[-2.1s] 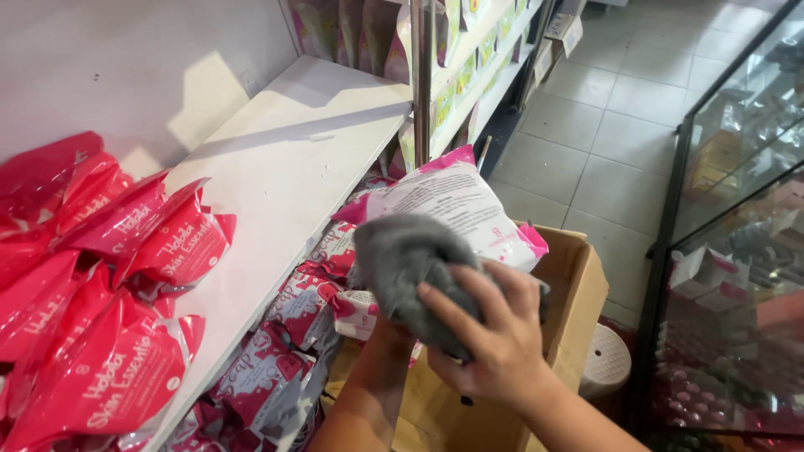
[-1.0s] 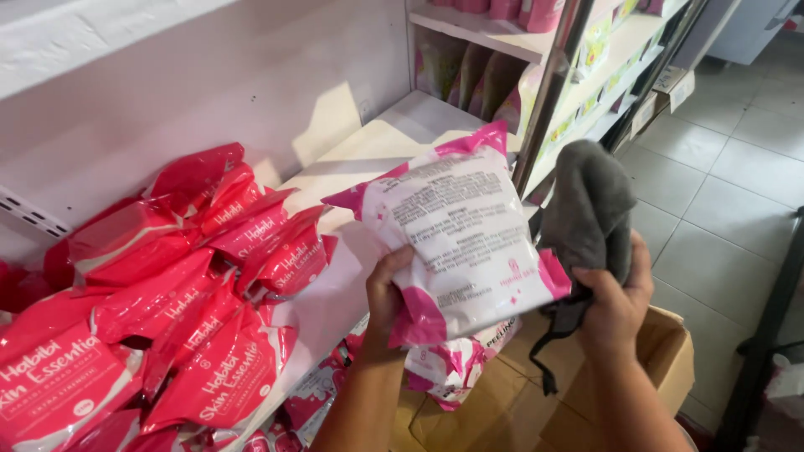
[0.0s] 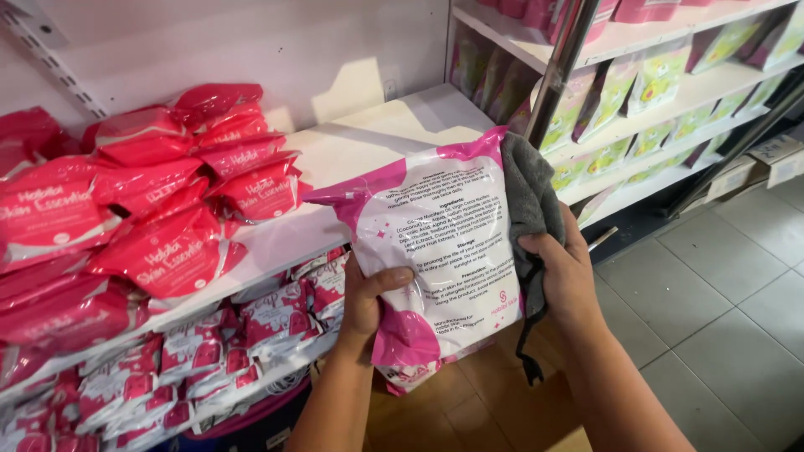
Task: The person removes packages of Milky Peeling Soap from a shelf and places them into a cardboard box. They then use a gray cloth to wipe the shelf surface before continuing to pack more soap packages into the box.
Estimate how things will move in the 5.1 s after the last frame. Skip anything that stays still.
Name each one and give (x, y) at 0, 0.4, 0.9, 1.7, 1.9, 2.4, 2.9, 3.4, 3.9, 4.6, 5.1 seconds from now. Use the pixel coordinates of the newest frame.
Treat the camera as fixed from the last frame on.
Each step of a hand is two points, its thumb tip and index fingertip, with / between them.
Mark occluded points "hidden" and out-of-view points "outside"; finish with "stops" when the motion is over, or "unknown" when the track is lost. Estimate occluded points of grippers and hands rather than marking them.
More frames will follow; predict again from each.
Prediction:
white and pink Milky Peeling Soap bag: (433, 251) (409, 269) (373, 262) (366, 212) (347, 205) (316, 186) (380, 150) (455, 101) (457, 114) (463, 102) (442, 105)
gray cloth with yellow underside: (533, 220) (510, 215) (488, 218) (472, 215) (451, 204) (412, 209) (391, 201) (370, 192) stops
left hand: (405, 277)/(398, 222) (383, 292)/(373, 240) (352, 286)/(345, 235) (351, 240)/(342, 202) (330, 235)/(313, 196) (294, 218)/(279, 181) (368, 195)/(345, 144) (424, 139)/(405, 109) (413, 147)/(389, 137) (438, 163)/(418, 129) (446, 162)/(396, 113)
right hand: (527, 240)/(531, 195) (504, 250)/(507, 208) (472, 250)/(478, 208) (470, 227)/(469, 193) (452, 204)/(448, 182) (404, 170)/(388, 169) (420, 181)/(415, 127) (466, 126)/(479, 83) (453, 133)/(485, 113) (452, 133)/(496, 118) (461, 159)/(480, 131)

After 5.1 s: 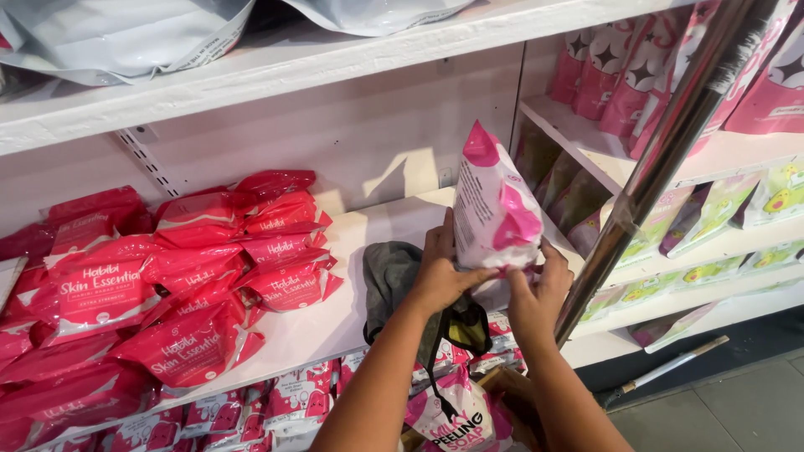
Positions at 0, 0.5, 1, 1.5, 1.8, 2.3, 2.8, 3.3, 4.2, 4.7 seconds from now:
white and pink Milky Peeling Soap bag: (495, 211) (483, 191) (481, 185) (483, 167) (483, 157) (485, 148) (487, 153) (489, 181) stops
left hand: (494, 274)/(442, 209) (472, 245)/(444, 232) (468, 242)/(436, 206) (469, 238)/(453, 200) (474, 240)/(455, 188) (475, 228)/(458, 181) (455, 215)/(454, 191) (461, 265)/(447, 224) (456, 342)/(420, 302) (438, 382)/(424, 356)
right hand: (513, 273)/(541, 242) (482, 285)/(485, 244) (486, 264)/(518, 210) (479, 246)/(509, 190) (474, 243)/(502, 188) (478, 232)/(499, 181) (479, 238)/(497, 185) (488, 275)/(493, 231) (465, 360)/(463, 320) (457, 388)/(466, 343)

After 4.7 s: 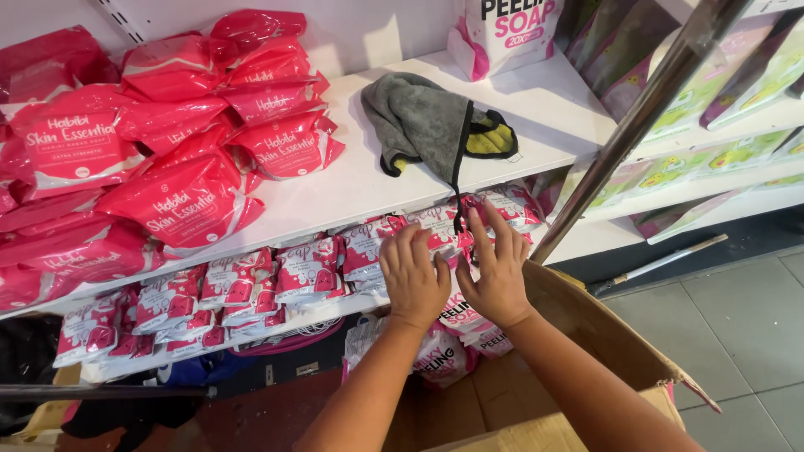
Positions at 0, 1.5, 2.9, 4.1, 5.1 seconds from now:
left hand: (438, 258)/(425, 231) (572, 291)/(597, 245) (624, 350)/(634, 330) outside (471, 356)/(481, 341)
right hand: (459, 261)/(472, 211) (598, 305)/(622, 267) (622, 415)/(658, 389) (611, 436)/(640, 415) (563, 439)/(602, 438)

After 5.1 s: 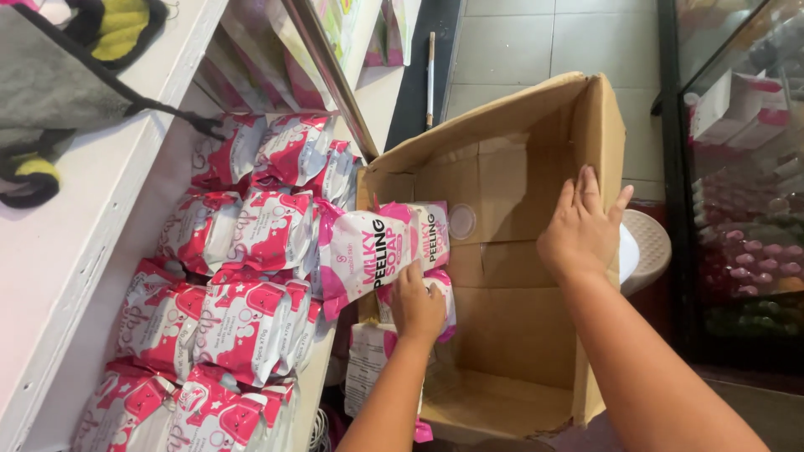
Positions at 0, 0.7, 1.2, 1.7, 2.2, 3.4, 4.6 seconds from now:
open cardboard box: (496, 257) (496, 257) (496, 257) (496, 257) (496, 257) (502, 231) (515, 242)
left hand: (434, 283)/(421, 261) (451, 278)/(424, 242) (589, 342)/(586, 298) (595, 363)/(600, 323) (544, 345)/(528, 304) (594, 411)/(587, 358) (386, 299)/(378, 290)
right hand: (560, 223)/(573, 180) (574, 216)/(583, 180) (561, 219)/(565, 193) (572, 249)/(575, 198) (566, 229)/(565, 203) (519, 308)/(529, 267) (474, 282)/(438, 231)

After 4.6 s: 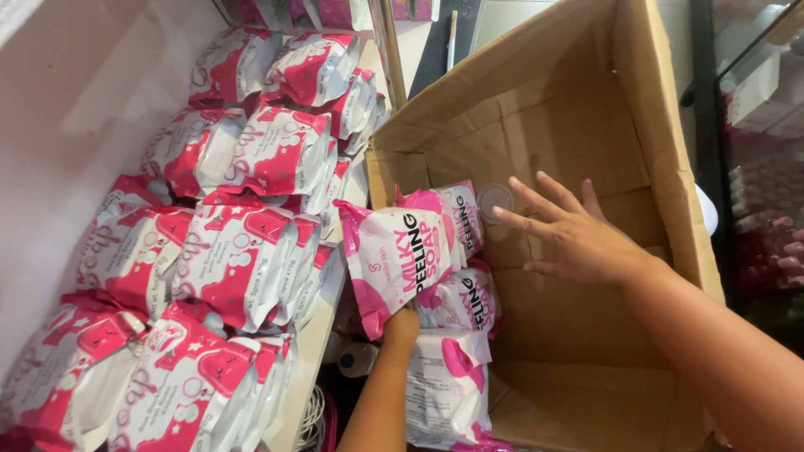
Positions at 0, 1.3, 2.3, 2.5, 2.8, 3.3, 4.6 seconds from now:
open cardboard box: (546, 239) (551, 225) (687, 129) (729, 103) (756, 70) (767, 45) (733, 79)
left hand: (411, 292)/(403, 283) (413, 277)/(405, 273) (477, 152)/(466, 150) (503, 119)/(498, 113) (558, 62)/(555, 53) (537, 64)/(531, 42) (540, 91)/(528, 60)
right hand: (530, 272)/(492, 212) (645, 215)/(629, 176) outside outside outside (570, 43)/outside (580, 42)/outside

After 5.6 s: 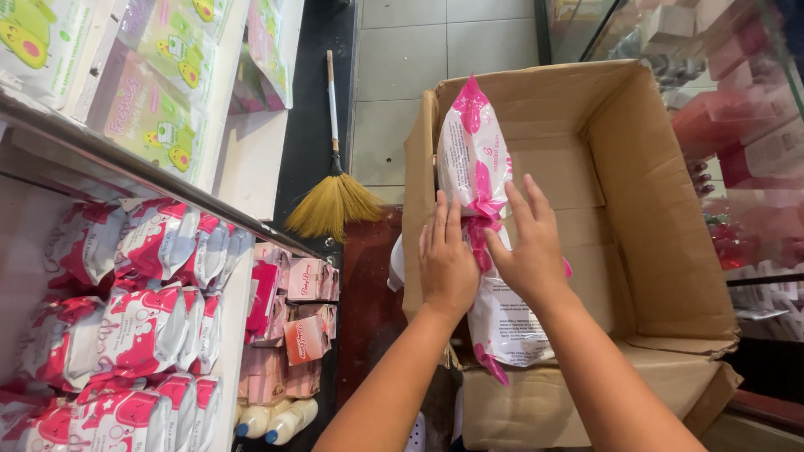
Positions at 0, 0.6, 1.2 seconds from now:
white and pink Milky Peeling Soap bag: (474, 153) (477, 149) (513, 153)
left hand: (464, 240)/(454, 200) (467, 244)/(440, 189) (471, 263)/(452, 214)
right hand: (486, 233)/(508, 184) (485, 196)/(490, 168) (548, 153)/(549, 138)

